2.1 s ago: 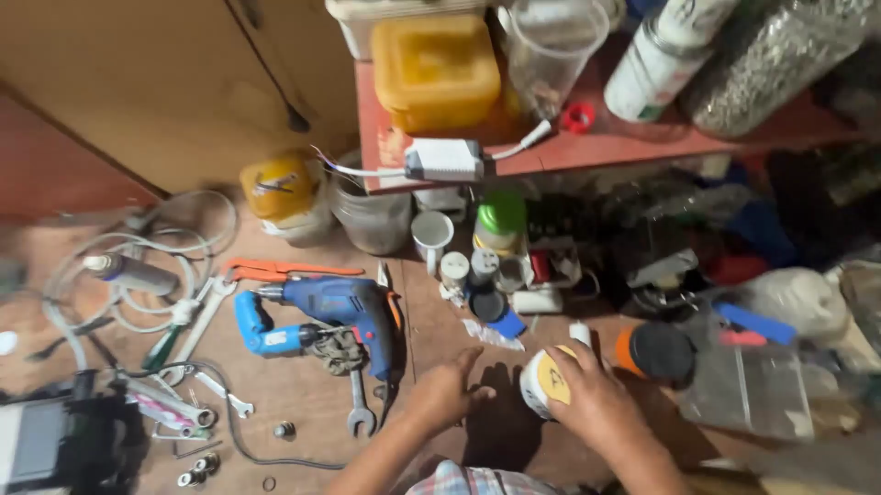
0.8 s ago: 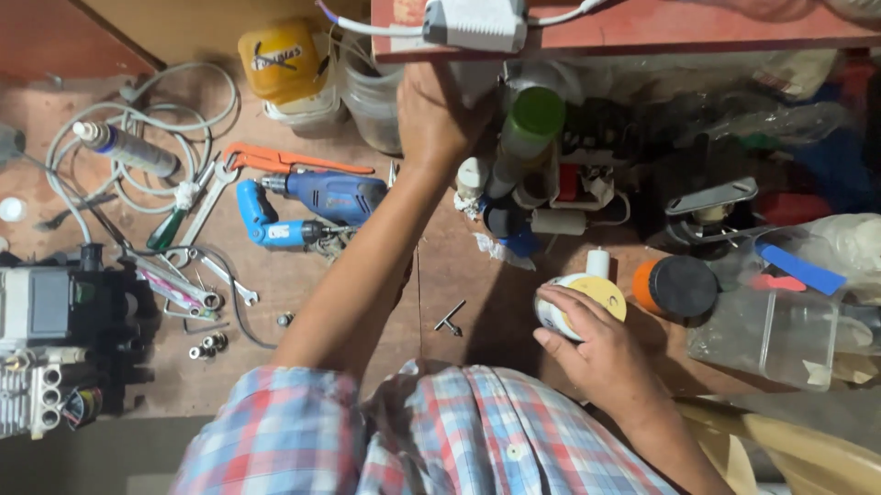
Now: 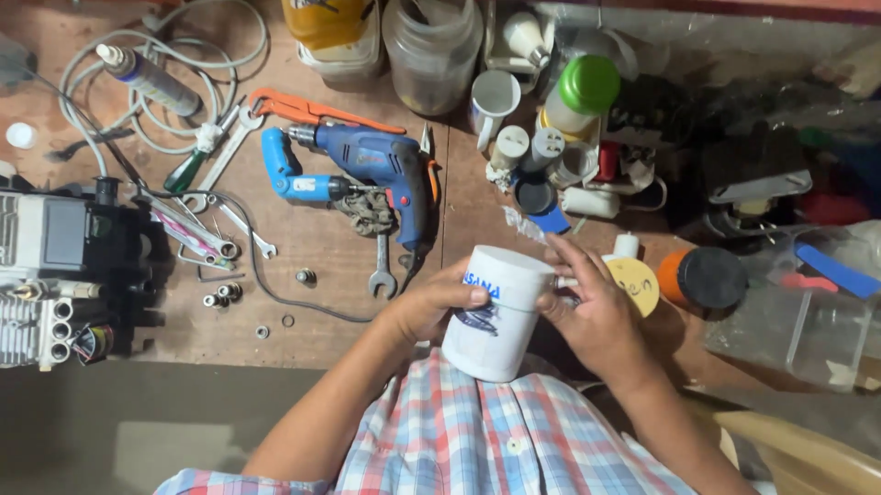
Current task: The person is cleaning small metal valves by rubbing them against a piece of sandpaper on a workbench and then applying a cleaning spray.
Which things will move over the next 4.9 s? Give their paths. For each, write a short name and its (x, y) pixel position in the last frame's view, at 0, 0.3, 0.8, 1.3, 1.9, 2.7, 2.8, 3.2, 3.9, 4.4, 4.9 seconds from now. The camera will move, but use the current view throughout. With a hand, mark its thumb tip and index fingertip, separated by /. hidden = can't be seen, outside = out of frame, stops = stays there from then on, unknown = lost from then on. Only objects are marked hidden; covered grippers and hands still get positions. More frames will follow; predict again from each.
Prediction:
white canister with blue lettering: (494, 315) (496, 324) (520, 338) (509, 315) (520, 300) (514, 305) (513, 298) (506, 224) (493, 227) stops
white round lid: (513, 263) (514, 273) (612, 230) (649, 234) (649, 237) (649, 237) (649, 237) (649, 237) (649, 237) hidden hidden
gray piece of sandpaper: hidden hidden (554, 305) (520, 303) (522, 301) (525, 297) (525, 297) (584, 238) (426, 338) (339, 327) (340, 347)
left hand: (491, 303)/(513, 263) (484, 301)/(520, 279) (508, 371)/(553, 267) (506, 372)/(504, 258) (518, 347)/(520, 252) (514, 349)/(511, 262) (514, 344)/(504, 252) (512, 269)/(487, 199) (413, 341)/(403, 330) (323, 331)/(305, 330) (325, 366)/(306, 348)
right hand: (531, 298)/(548, 238) (550, 292)/(529, 268) (682, 219)/(657, 241) (645, 256)/(645, 221) (527, 287)/(542, 283) (514, 306)/(531, 296) (530, 304)/(551, 303) (622, 235)/(640, 204) (442, 332)/(448, 321) (365, 307)/(367, 301) (493, 406)/(494, 407)

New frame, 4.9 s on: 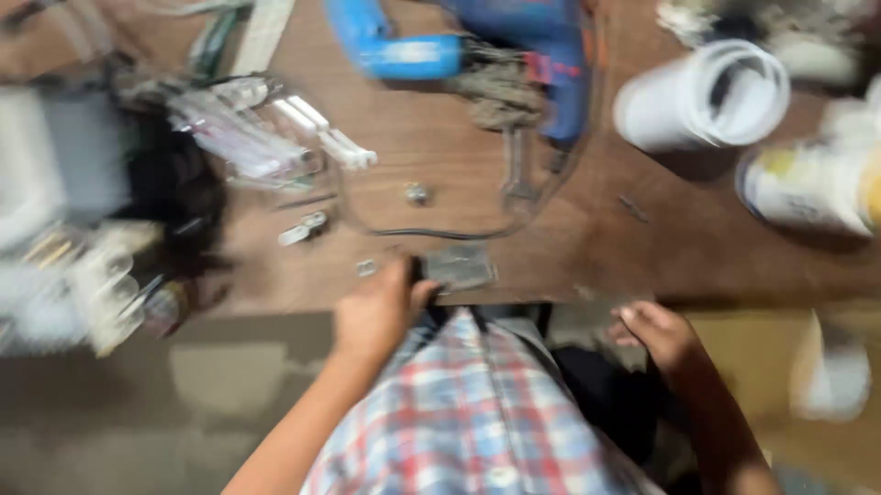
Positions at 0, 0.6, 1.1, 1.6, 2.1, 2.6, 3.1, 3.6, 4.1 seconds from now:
gray piece of sandpaper: (456, 267) (446, 257) (446, 257) (446, 257) (446, 257) (446, 257) (446, 257) (431, 264) (435, 256)
small silver valve ring: (365, 268) (365, 268) (365, 268) (365, 268) (365, 268) (365, 268) (365, 245) (470, 249) (437, 259)
black chair: (606, 392) (584, 406) (549, 426) (595, 360) hidden hidden hidden hidden hidden
left hand: (436, 289)/(408, 271) (403, 318)/(392, 309) (271, 330)/(265, 337) (341, 305)/(337, 313) (428, 314)/(426, 303) (382, 325)/(378, 308) (403, 325)/(406, 311) (418, 309)/(417, 303) (417, 304)/(417, 296)
right hand: (627, 312)/(619, 310) (629, 357)/(646, 375) (500, 366)/(504, 382) (549, 325)/(546, 348) unknown

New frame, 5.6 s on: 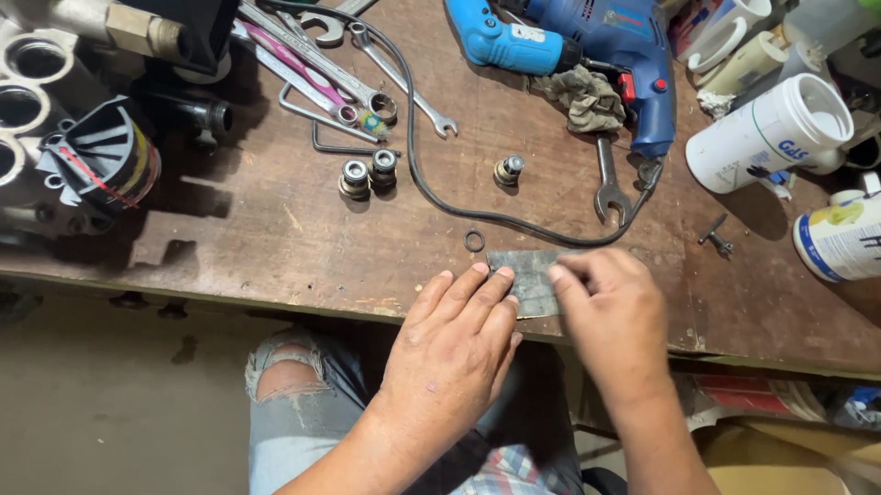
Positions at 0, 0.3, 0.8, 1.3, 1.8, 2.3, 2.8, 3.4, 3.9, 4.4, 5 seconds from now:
small silver valve ring: (555, 272) (522, 282) (519, 286) (528, 271) (524, 271) (523, 276) (532, 275) (560, 278) (562, 277) (565, 284) (573, 293)
right hand: (548, 276)/(548, 270) (537, 281)/(539, 274) (536, 282)/(538, 275) (538, 278)/(537, 267) (535, 277)/(535, 269) (534, 278)/(534, 268) (541, 276)/(542, 267) (549, 282)/(551, 276) (550, 283)/(553, 274) (557, 292)/(559, 281) (574, 304)/(569, 287)

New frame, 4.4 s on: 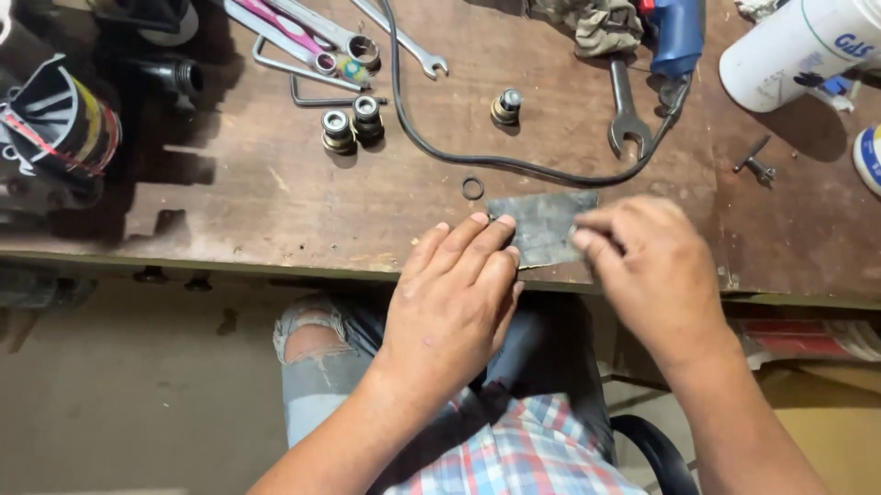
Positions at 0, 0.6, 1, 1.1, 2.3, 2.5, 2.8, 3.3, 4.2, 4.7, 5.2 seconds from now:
small silver valve ring: (577, 231) (587, 240) (596, 233) (594, 234) (583, 231) (583, 231) (585, 230) (583, 231) (593, 223) (584, 231) (544, 199)
left hand: (519, 278)/(513, 256) (520, 284)/(516, 259) (520, 282)/(514, 264) (520, 282)/(514, 261) (518, 283)/(514, 262) (518, 282)/(514, 262) (519, 281)/(515, 262) (522, 286)/(514, 258) (497, 290)/(512, 253) (471, 283)/(470, 251) (361, 146)/(325, 132)
right hand: (567, 240)/(570, 228) (587, 252)/(582, 234) (601, 246)/(594, 224) (598, 244)/(592, 224) (588, 245)/(581, 221) (591, 249)/(586, 219) (591, 240)/(585, 216) (591, 214)/(585, 214) (592, 222)/(594, 213) (582, 240)/(580, 218) (554, 207)/(541, 195)

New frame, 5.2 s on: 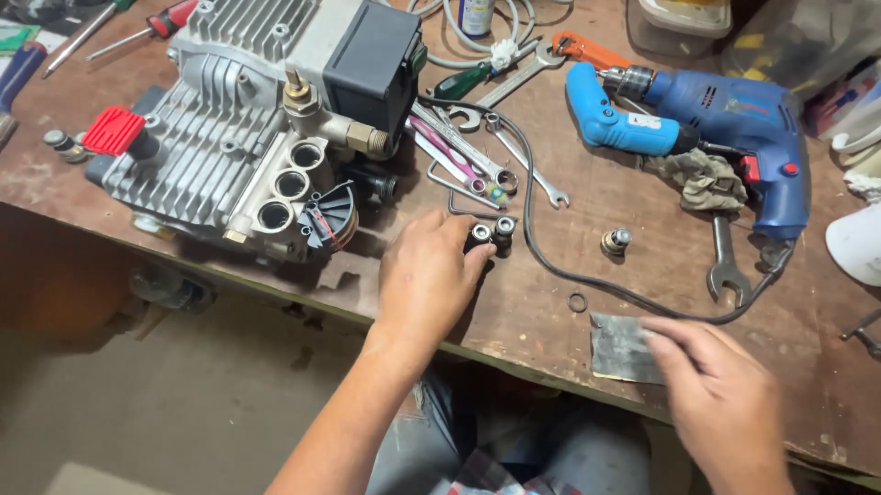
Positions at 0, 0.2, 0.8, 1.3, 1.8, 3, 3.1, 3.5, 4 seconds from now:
small silver valve ring: (644, 331) (529, 295) (510, 286) (494, 279) stops
small silver valve: (480, 232) (477, 240) (480, 248) (478, 250) (473, 250) (677, 348) (672, 358) (657, 360) (650, 344)
brass valve cap: (478, 243) (473, 250) (481, 251) (487, 252) (485, 247) (463, 254) stops
black rubber O-ring: hidden hidden hidden (507, 236) hidden (506, 256) stops
left hand: (491, 253)/(465, 237) (484, 255)/(465, 242) (476, 268)/(471, 239) (482, 272)/(478, 240) (474, 265)/(469, 250) (491, 279)/(479, 259) (525, 312)/(519, 298) (630, 377)/(625, 370) (633, 375)/(625, 368)
right hand: (652, 340)/(640, 326) (535, 293)/(528, 286) (485, 260)/(485, 237) (511, 240)/(513, 233) (483, 256)/(483, 234) (678, 336)/(680, 319) (672, 342)/(673, 324) (661, 353)/(668, 334) (654, 343)/(667, 331)

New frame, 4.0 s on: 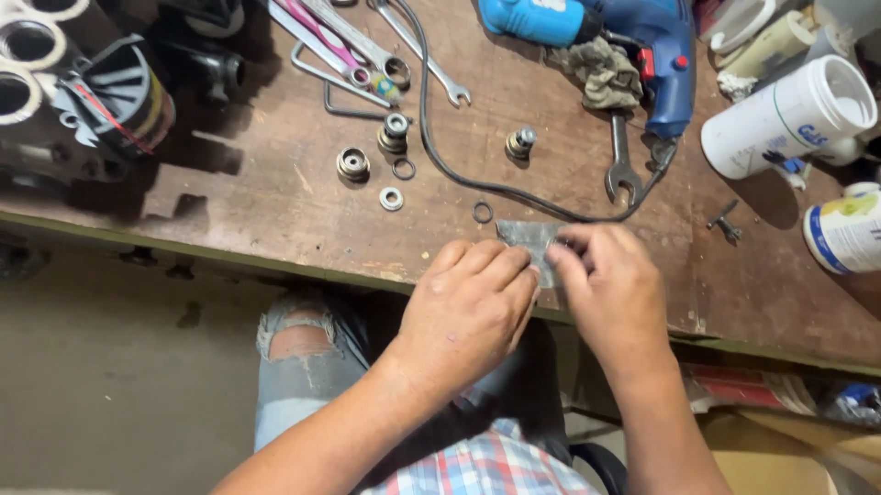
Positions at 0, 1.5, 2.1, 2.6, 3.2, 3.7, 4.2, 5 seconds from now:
gray piece of sandpaper: (534, 247) (532, 229) (542, 247) stops
small silver valve: (556, 247) hidden (591, 247) (572, 249) stops
blue spray can: outside outside outside outside (626, 374) (589, 359) (585, 365) (586, 373)
left hand: (538, 284)/(531, 279) (515, 277)/(525, 264) outside outside (601, 342)/(576, 301) (525, 285)/(508, 288) (522, 289)/(508, 288) (521, 291)/(513, 284)
right hand: (556, 251)/(568, 238) (546, 223)/(544, 211) (570, 248)/(575, 228) (557, 289)/(554, 258) (597, 356)/(652, 281) (565, 330)/(588, 268) (551, 347)/(603, 299) (559, 346)/(616, 306)

